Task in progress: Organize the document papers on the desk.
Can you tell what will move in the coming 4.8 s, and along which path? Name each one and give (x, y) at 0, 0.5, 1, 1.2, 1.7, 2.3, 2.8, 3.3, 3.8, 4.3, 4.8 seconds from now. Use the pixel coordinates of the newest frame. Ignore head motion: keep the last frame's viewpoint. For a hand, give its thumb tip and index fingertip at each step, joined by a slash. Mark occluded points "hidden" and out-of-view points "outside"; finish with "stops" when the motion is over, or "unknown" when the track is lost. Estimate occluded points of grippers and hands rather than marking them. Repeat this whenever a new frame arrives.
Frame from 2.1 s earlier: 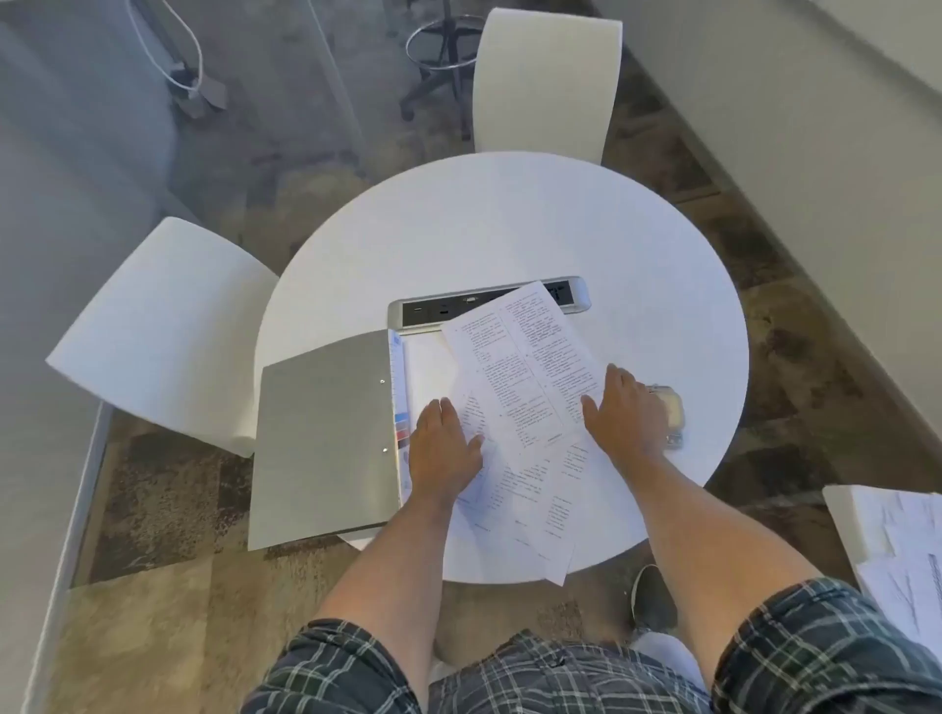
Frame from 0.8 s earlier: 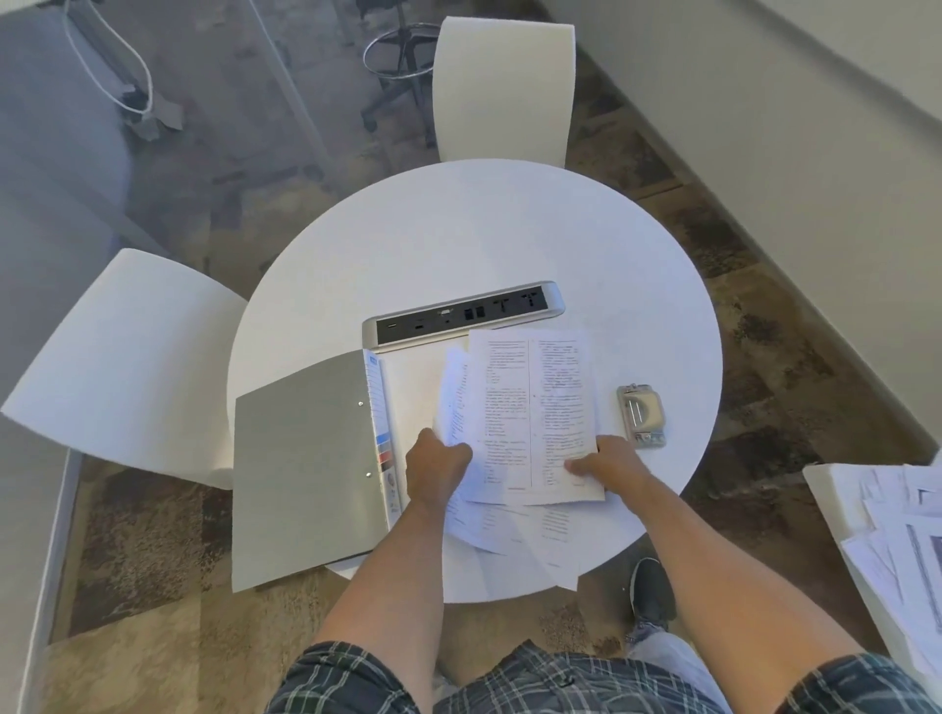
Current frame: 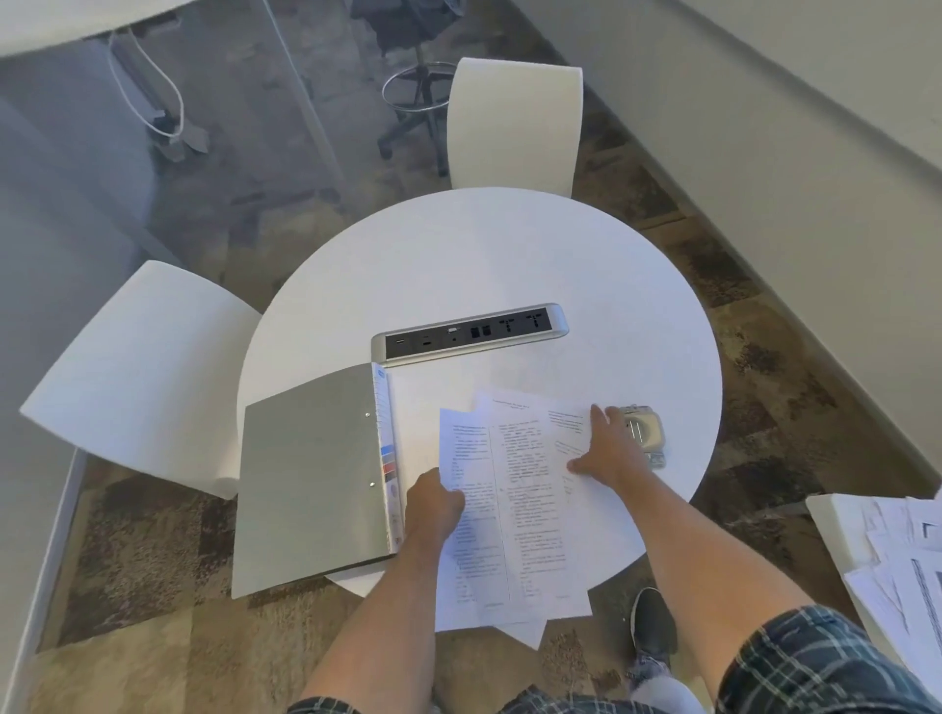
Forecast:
stack of printed white papers: (523, 512) (510, 502) (520, 433) (524, 428) (506, 403) (512, 426) (516, 421) (509, 477) (511, 481) (530, 449) (528, 463)
left hand: (456, 494)/(463, 486) (458, 477)/(460, 473) (478, 421)/(471, 407) (479, 412)/(470, 391) (484, 412)/(469, 377) (480, 458)/(464, 435) (490, 432)/(479, 423) (479, 483)/(470, 468) (481, 449)/(488, 456) (486, 435)/(495, 451) (480, 459)/(475, 451)
right hand: (572, 467)/(598, 408) (562, 450)/(572, 436) (570, 375)/(563, 363) (564, 353)/(549, 350) (532, 407)/(525, 373) (551, 448)/(558, 426) (544, 444)/(545, 421) (548, 452)/(555, 451) (490, 456)/(499, 450) (555, 453)/(546, 433) (555, 463)/(552, 438)

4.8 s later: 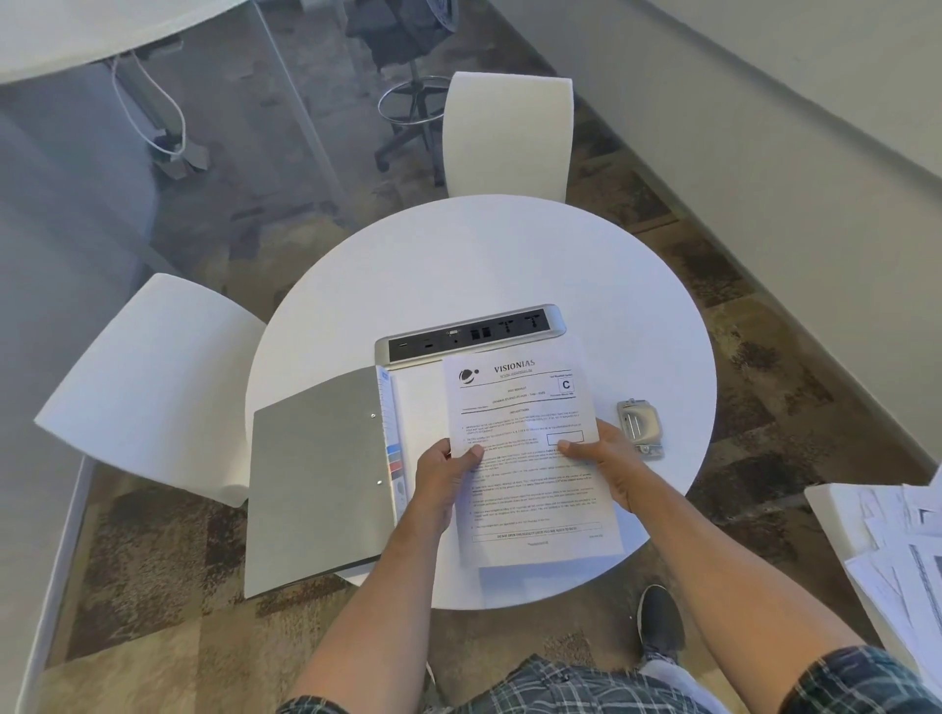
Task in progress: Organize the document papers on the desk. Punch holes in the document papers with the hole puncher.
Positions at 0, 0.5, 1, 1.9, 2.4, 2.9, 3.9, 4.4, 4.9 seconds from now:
stack of printed white papers: (530, 456) (526, 439) (527, 435) (497, 481) (501, 474) (502, 474) (501, 466) (497, 465) (511, 462)
metal hole puncher: (640, 428) (640, 428) (640, 428) (631, 428) (573, 440) stops
left hand: (483, 453)/(478, 446) (476, 442)/(454, 435) (475, 417)/(459, 424) (458, 481)/(457, 471) (457, 485)/(450, 472) (457, 476)/(455, 468) (455, 472)/(454, 467) (452, 468)/(451, 466) (468, 468)/(466, 464)
right hand: (556, 454)/(553, 432) (545, 431)/(544, 407) (534, 424)/(530, 403) (648, 426)/(637, 439) (581, 431)/(580, 431) stops

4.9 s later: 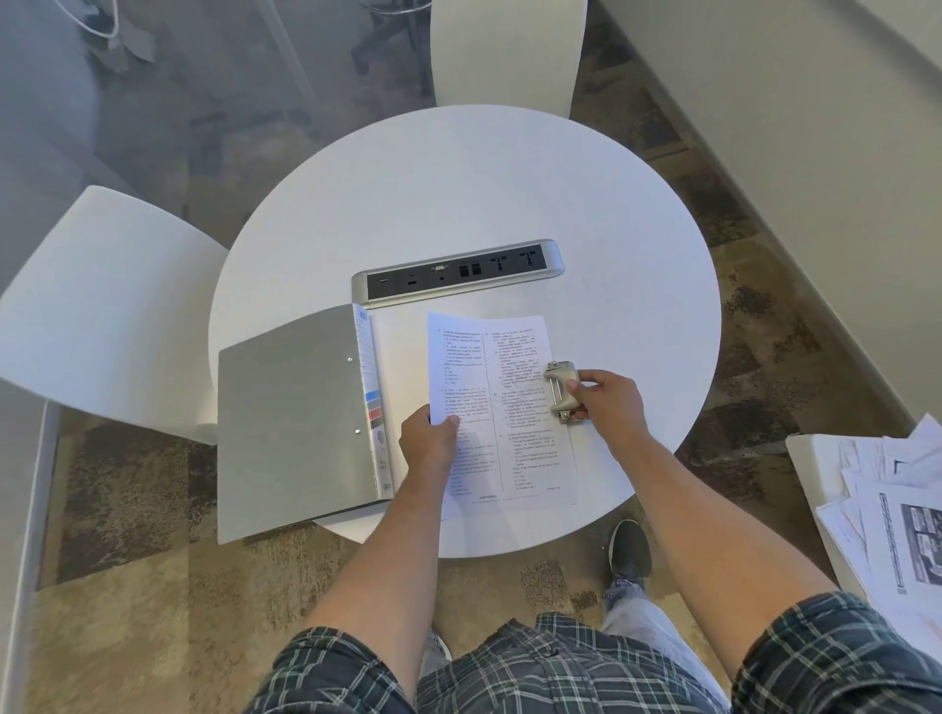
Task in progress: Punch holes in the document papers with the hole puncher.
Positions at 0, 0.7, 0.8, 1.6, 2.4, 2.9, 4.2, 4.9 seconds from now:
left hand: (453, 417)/(451, 413) (455, 411)/(457, 410) (455, 412)/(457, 410) (456, 401)/(458, 404) (452, 397)/(454, 404) (453, 396)/(453, 403) (475, 421)/(459, 408) (472, 408)/(457, 397)
right hand: (571, 386)/(569, 378) (570, 386)/(574, 385) (568, 387)/(577, 391) (568, 387)/(585, 399) stops

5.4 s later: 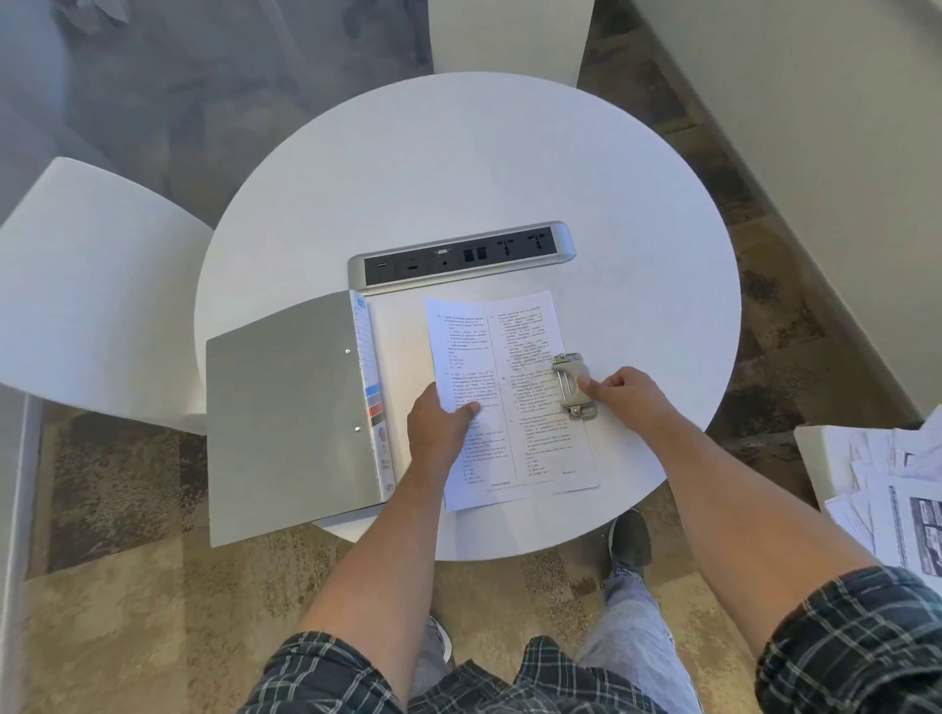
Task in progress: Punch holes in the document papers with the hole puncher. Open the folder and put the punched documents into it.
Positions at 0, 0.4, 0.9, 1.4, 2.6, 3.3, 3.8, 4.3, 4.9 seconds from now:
stack of printed white papers: (508, 397) (504, 404) (507, 409) (541, 407) (552, 403) stops
metal hole puncher: (574, 386) (566, 384) (606, 375) (645, 365) stops
grey ring binder folder: (297, 415) (297, 415) (297, 415) (297, 415) (278, 414) (408, 378) (414, 399) (393, 387) (322, 404)
left hand: (477, 401)/(460, 390) (477, 402)/(463, 390) (475, 407)/(462, 395) (499, 402)/(490, 391) (230, 496)/(224, 508) (431, 489)/(443, 434) (446, 513)/(432, 441) (383, 474)/(380, 427) (69, 518)/(1, 546)
right hand: (580, 378)/(611, 393) (566, 380)/(595, 380) (619, 373)/(626, 390) (655, 361)/(681, 353) (372, 497)/(360, 459) (486, 331)/(457, 357) (514, 390)/(501, 354) (435, 426)/(426, 387) (418, 460)/(412, 402)

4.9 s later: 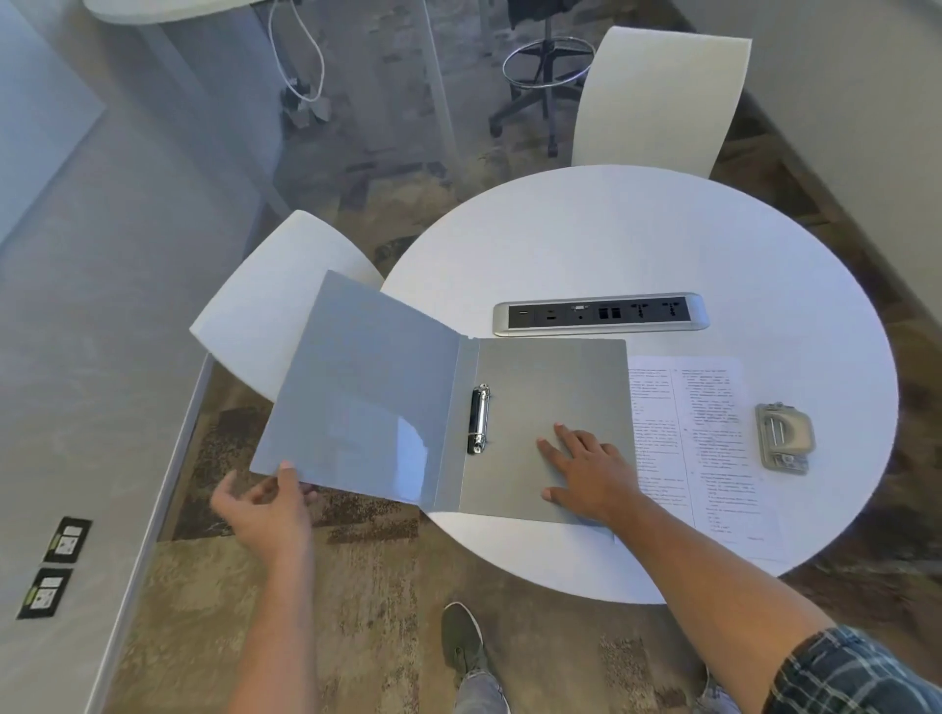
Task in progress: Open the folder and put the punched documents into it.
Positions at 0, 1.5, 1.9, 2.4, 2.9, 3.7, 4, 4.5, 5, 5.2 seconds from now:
stack of printed white papers: (692, 452) (692, 452) (692, 452) (691, 444) (721, 375) (584, 438) (578, 440) stops
left hand: (285, 465)/(237, 476) (510, 476)/(424, 431) (511, 476)/(425, 431) (510, 477)/(426, 430) (511, 480)/(423, 433) (517, 484)/(431, 440) (517, 482)/(439, 438) (489, 477)/(473, 441) (492, 471)/(484, 439) (474, 484)/(486, 445)
right hand: (543, 487)/(542, 434) (702, 474)/(771, 489) (701, 475)/(770, 496) (713, 468)/(729, 472) (772, 399)/(777, 405) (633, 454)/(641, 465) (627, 459)/(638, 466) (610, 461)/(653, 442) (494, 477)/(486, 446) (498, 483)/(489, 456)

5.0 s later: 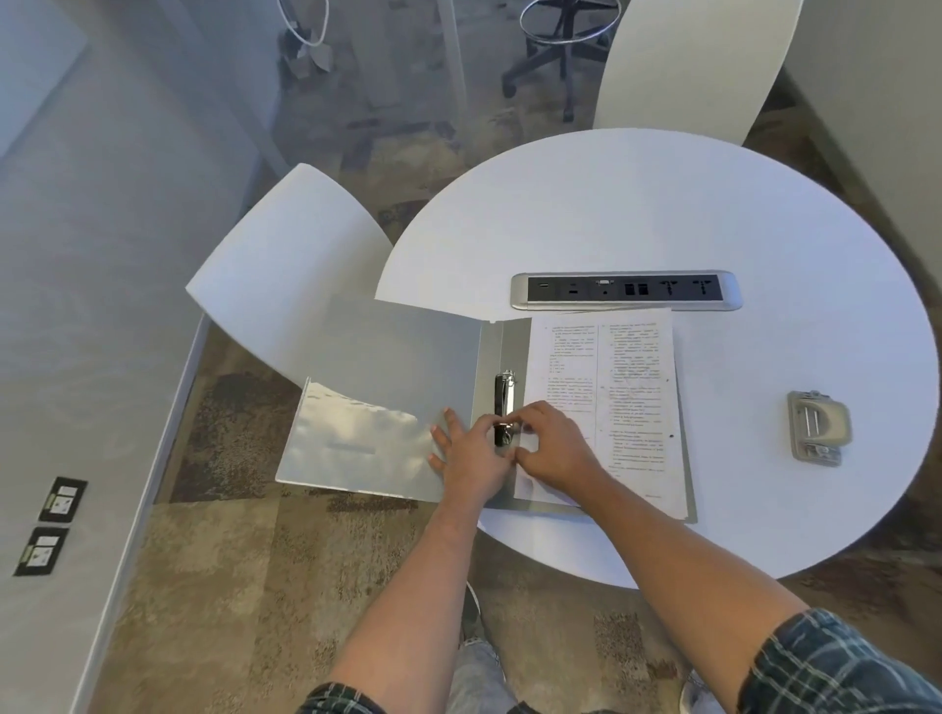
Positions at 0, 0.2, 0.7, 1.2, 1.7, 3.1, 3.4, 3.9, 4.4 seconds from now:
stack of printed white papers: (603, 411) (603, 411) (603, 411) (603, 411) (600, 425) (621, 400) (636, 421) (613, 417) (610, 412)
left hand: (508, 450)/(501, 417) (490, 463)/(502, 423) (503, 442)/(503, 434) (515, 462)/(487, 417) (538, 485)/(490, 438) (598, 419)/(549, 401) (602, 418)/(585, 387) (586, 418)/(567, 394) (579, 418)/(563, 393)
right hand: (511, 457)/(504, 425) (514, 463)/(505, 435) (528, 460)/(514, 445) (534, 454)/(517, 428) (644, 435)/(677, 423) (683, 427)/(688, 422) (665, 435)/(655, 403) (650, 421)/(651, 399) (700, 373)/(652, 389)

